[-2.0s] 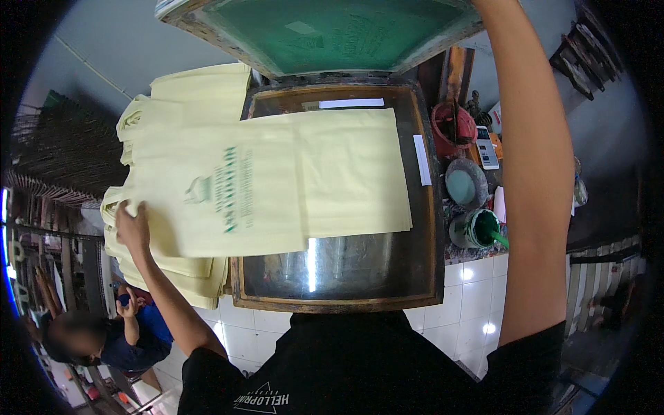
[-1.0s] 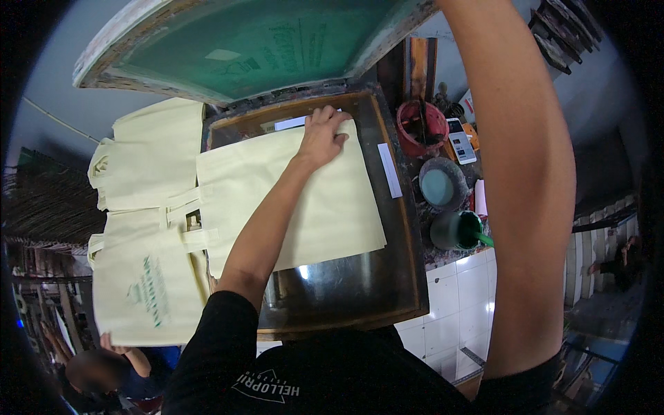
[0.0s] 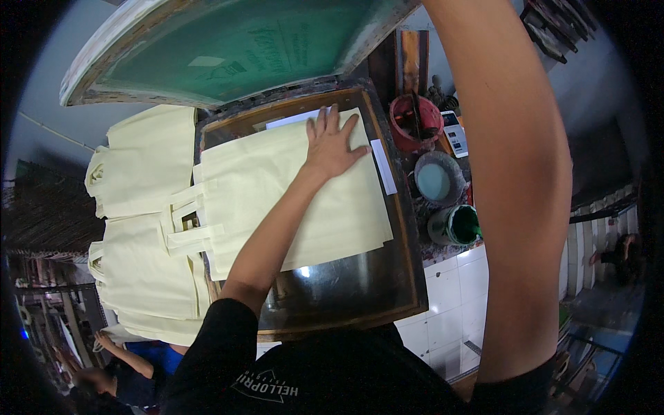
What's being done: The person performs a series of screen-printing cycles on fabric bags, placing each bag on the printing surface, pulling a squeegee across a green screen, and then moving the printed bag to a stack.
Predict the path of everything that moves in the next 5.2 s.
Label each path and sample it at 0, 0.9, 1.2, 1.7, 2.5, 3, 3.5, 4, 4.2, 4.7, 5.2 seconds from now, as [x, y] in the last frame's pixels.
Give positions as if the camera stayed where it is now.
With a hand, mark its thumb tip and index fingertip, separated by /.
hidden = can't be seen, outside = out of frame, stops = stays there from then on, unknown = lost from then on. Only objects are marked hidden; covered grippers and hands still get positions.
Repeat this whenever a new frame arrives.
green printing screen frame: [244, 47] [237, 54] [235, 99] [297, 186] [302, 189] [292, 188] [292, 188] [292, 188] [292, 188] [216, 118] [260, 46]
metal-handled squeegee: hidden hidden [191, 67] [296, 232] [276, 123] [275, 113] [277, 165] [300, 264] [306, 260] [186, 70] hidden
pale yellow tote bag: [296, 192] [296, 193] [207, 217] [207, 217] [207, 217] [207, 217] [207, 217] [207, 217] [207, 217] [278, 205] [243, 215]
left hand: [367, 148]/[354, 115] [376, 154]/[349, 118] [356, 150]/[330, 118] [312, 283]/[319, 291] [305, 289]/[318, 287] [251, 155]/[246, 144] [255, 174]/[250, 168] [278, 284]/[269, 267] [275, 291]/[234, 261] [228, 230]/[200, 208] [171, 231]/[171, 228]
right hand: outside outside [264, 29]/[291, 13] [323, 235]/[328, 226] [293, 128]/[301, 114] [279, 120]/[305, 102] [290, 170]/[318, 151] [328, 265]/[338, 251] [341, 264]/[336, 252] [265, 51]/[281, 25] outside

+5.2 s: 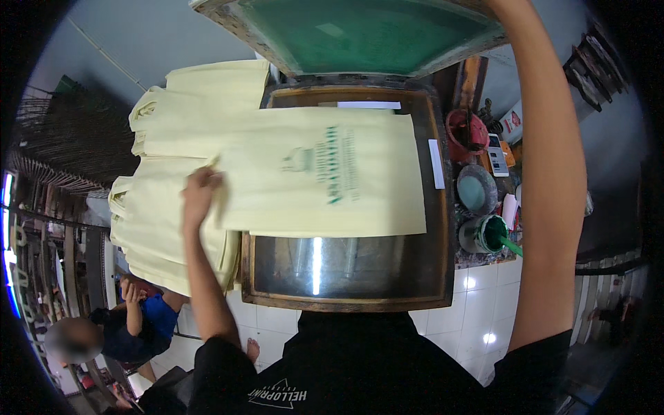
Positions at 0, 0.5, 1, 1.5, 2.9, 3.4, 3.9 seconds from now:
green printing screen frame: [358, 29] [347, 27] [342, 32] [345, 31] [357, 169] stops
metal-handled squeegee: hidden hidden hidden hidden [345, 94] [338, 99] [344, 149]
pale yellow tote bag: [306, 171] [200, 198] [200, 198] [200, 198] hidden hidden hidden
pale yellow tote bag: [405, 176] [343, 174] [353, 170] [351, 170] [267, 139] stops
left hand: [214, 179]/[212, 178] [362, 160]/[346, 125] [422, 153]/[404, 116] [426, 151]/[400, 112] [336, 262]/[348, 259] [321, 117]/[317, 105] [320, 150]/[316, 144]
right hand: outside outside outside outside [357, 100]/[364, 87] [345, 108]/[367, 94] [355, 157]/[377, 144]

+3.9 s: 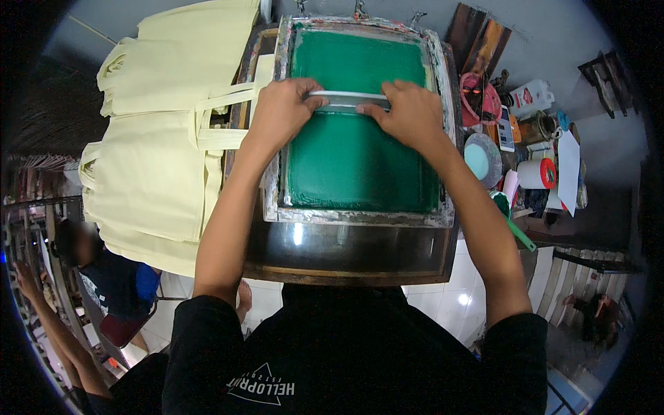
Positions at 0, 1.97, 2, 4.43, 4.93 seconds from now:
green printing screen frame: [360, 124] outside outside hidden outside
pale yellow tote bag: [264, 83] [276, 123] [254, 130] [126, 313] [126, 313]
bunch of pale yellow tote bags: [150, 176] hidden hidden [143, 191] [140, 189]
left hand: [321, 100]/[316, 93] [145, 130]/[149, 138] [127, 141]/[132, 149] [201, 133]/[190, 111] [161, 144]/[164, 131]

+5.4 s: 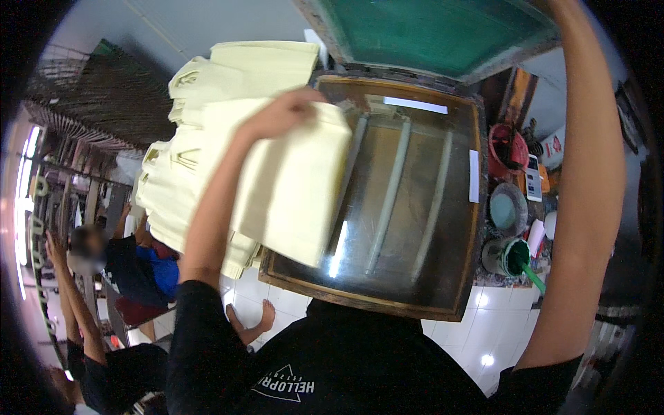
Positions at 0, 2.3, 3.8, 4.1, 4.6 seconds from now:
green printing screen frame: [425, 31] [428, 27] [399, 23] [396, 23] [381, 81]
bunch of pale yellow tote bags: [272, 178] [379, 175] hidden [378, 171] [300, 159]
left hand: [310, 117]/[323, 104] [472, 163]/[467, 132] unknown
right hand: outside outside outside outside [457, 35]/[469, 35]

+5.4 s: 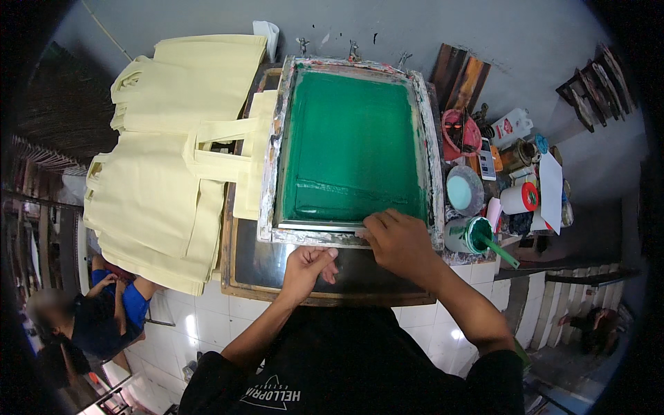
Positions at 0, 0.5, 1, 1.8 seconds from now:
metal-handled squeegee: [334, 223] [344, 81] [344, 86] [338, 220]
left hand: [333, 250]/[336, 260] [322, 256]/[334, 258] [327, 84]/[324, 72] [309, 224]/[310, 215]
right hand: [364, 232]/[372, 228] [359, 87]/[363, 80] [352, 96]/[374, 91] [352, 229]/[374, 216]

